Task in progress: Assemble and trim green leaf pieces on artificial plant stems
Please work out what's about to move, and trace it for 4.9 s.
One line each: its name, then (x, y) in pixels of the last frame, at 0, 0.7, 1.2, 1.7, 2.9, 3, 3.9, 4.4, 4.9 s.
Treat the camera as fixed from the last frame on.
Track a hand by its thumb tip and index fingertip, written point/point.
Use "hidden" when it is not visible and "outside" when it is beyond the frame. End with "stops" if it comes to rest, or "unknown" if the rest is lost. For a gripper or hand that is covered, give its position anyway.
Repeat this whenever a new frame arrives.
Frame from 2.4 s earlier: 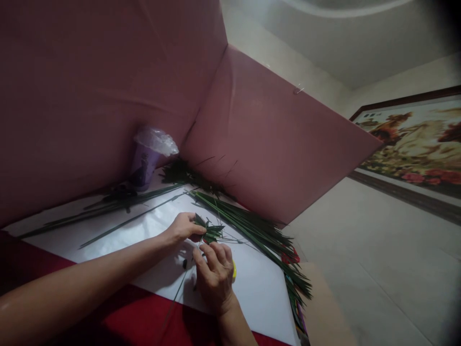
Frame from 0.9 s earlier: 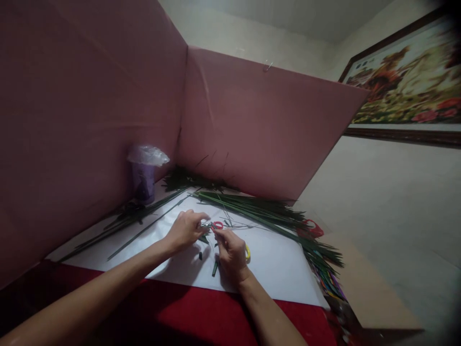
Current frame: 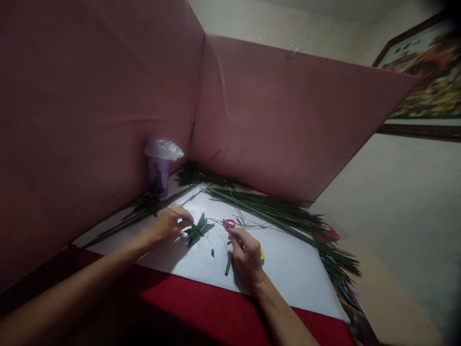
green leaf cluster on a thin stem: (198, 231) (198, 242) (197, 248) (194, 248) (195, 235) stops
left hand: (191, 222)/(192, 226) (197, 225)/(193, 231) (193, 230)/(192, 238) (194, 226)/(192, 233) (197, 225)/(200, 226) stops
right hand: (232, 236)/(227, 232) (231, 237)/(226, 234) (219, 232)/(215, 237) (204, 235)/(202, 237) (210, 232)/(204, 231) (209, 233)/(204, 231) (208, 233)/(204, 236) (207, 232)/(205, 233) (210, 226)/(206, 227)

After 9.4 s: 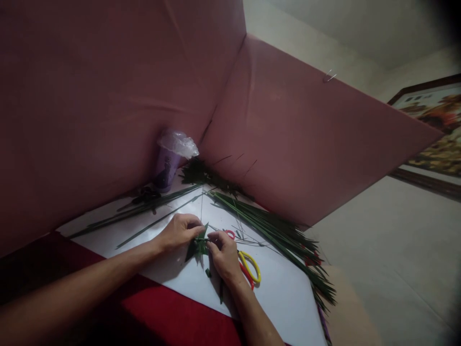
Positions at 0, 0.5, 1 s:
right hand: (212, 242)/(208, 239) (220, 234)/(216, 232) (224, 233)/(221, 231)

